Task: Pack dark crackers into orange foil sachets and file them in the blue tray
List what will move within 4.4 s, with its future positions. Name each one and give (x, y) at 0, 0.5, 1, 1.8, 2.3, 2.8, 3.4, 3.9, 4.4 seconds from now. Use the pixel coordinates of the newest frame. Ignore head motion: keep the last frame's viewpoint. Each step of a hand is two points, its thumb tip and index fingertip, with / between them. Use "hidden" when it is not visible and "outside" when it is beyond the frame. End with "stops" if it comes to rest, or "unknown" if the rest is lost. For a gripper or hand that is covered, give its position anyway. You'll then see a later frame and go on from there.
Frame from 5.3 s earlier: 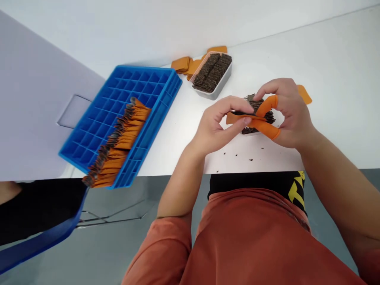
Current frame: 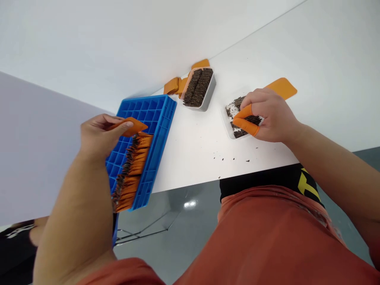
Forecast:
orange foil sachet: (133, 127) (140, 126) (140, 136) (144, 139) (144, 140) hidden hidden hidden hidden
left hand: (132, 124)/(119, 124) (137, 126)/(130, 120) (138, 138)/(145, 134) (159, 140)/(152, 139) (154, 136)/(149, 138) (158, 135)/(152, 130) (170, 130)/(146, 124) unknown
right hand: (235, 120)/(240, 123) (237, 116)/(242, 123) (236, 119)/(242, 125) (235, 121)/(242, 125) (236, 123)/(246, 128) (236, 124)/(255, 126) (235, 124)/(249, 127) (234, 123)/(245, 128) (233, 121)/(231, 118)

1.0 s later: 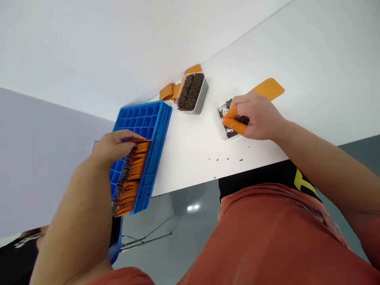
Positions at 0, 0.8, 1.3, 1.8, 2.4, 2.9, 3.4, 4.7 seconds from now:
left hand: (136, 143)/(143, 139) (156, 144)/(150, 143) (151, 141)/(147, 143) (156, 139)/(150, 135) (167, 133)/(144, 129) unknown
right hand: (226, 120)/(233, 125) (226, 122)/(234, 125) (227, 123)/(238, 128) (227, 125)/(245, 126) (227, 125)/(240, 127) (225, 124)/(236, 128) (224, 122)/(222, 119) (225, 120)/(226, 124)

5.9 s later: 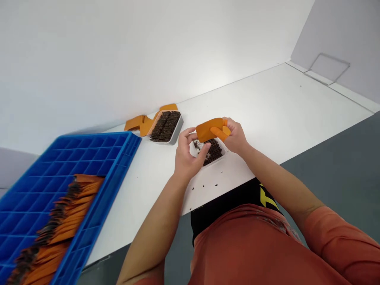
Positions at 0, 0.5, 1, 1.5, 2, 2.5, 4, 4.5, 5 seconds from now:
orange foil sachet: (210, 130) (208, 141) (212, 145) (208, 143) (208, 141) (212, 142) (218, 141) (202, 136) (201, 134)
left hand: (209, 143)/(195, 129) (202, 137)/(202, 140) (225, 153)/(211, 127) (219, 148)/(204, 129) (221, 147)/(201, 123) (215, 146)/(202, 130) (226, 153)/(217, 125) (216, 144)/(198, 123) (209, 144)/(195, 122)
right hand: (208, 128)/(213, 130) (209, 134)/(210, 133) (206, 143)/(225, 136) (208, 137)/(217, 140) (208, 138)/(214, 135) (211, 142)/(214, 136) (213, 139)/(215, 136) (209, 134)/(210, 113) (225, 113)/(224, 109)

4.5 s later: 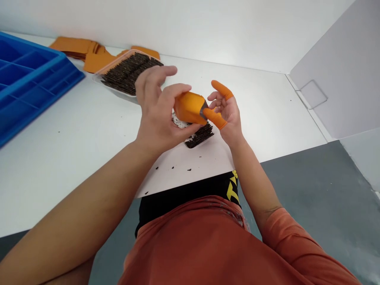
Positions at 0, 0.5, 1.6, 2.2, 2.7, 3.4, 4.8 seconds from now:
orange foil sachet: (191, 108) (188, 105) (176, 94) (154, 76) (155, 81) (167, 88) (173, 103)
dark cracker: hidden hidden hidden (189, 111) (186, 103) (185, 80) hidden
left hand: (204, 124)/(191, 87) (195, 121)/(186, 86) (189, 107)/(171, 72) (171, 88)/(141, 52) (174, 94)/(143, 55) (185, 98)/(159, 70) (180, 99)/(164, 97)
right hand: (199, 109)/(207, 85) (223, 94)/(222, 89) (202, 116)/(200, 113) (186, 121)/(186, 115) (185, 104)/(189, 104) (195, 68)/(192, 78) (181, 90)/(181, 93)

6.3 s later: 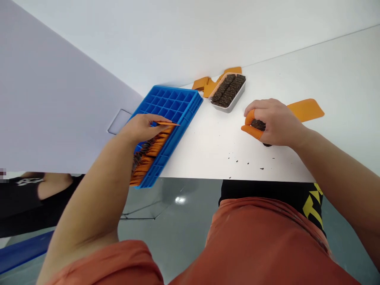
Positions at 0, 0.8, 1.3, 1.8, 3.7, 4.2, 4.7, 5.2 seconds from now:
right hand: (244, 128)/(249, 129) (241, 128)/(236, 124) (242, 126)/(237, 121) (244, 121)/(241, 116) (237, 131)/(239, 120) (245, 118)/(243, 111) (258, 91)/(256, 83) (273, 83)/(269, 83)

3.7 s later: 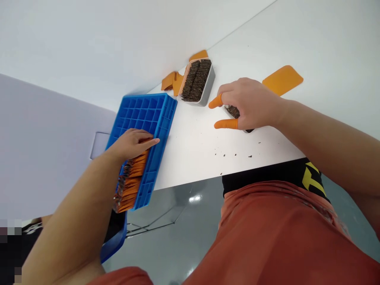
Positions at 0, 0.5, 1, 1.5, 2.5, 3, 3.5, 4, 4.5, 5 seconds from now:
orange foil sachet: (282, 81) (282, 81) (282, 81) (282, 81) (282, 81) (282, 81) (283, 93) (278, 83) (264, 34) (190, 109)
right hand: (212, 126)/(215, 111) (219, 108)/(217, 100) (221, 73)/(219, 64) (239, 58)/(237, 59) (256, 52)/(255, 58) (264, 71)/(273, 65) (269, 98)/(269, 86) (271, 97)/(278, 74) (266, 34)/(275, 35) (214, 102)/(229, 101)

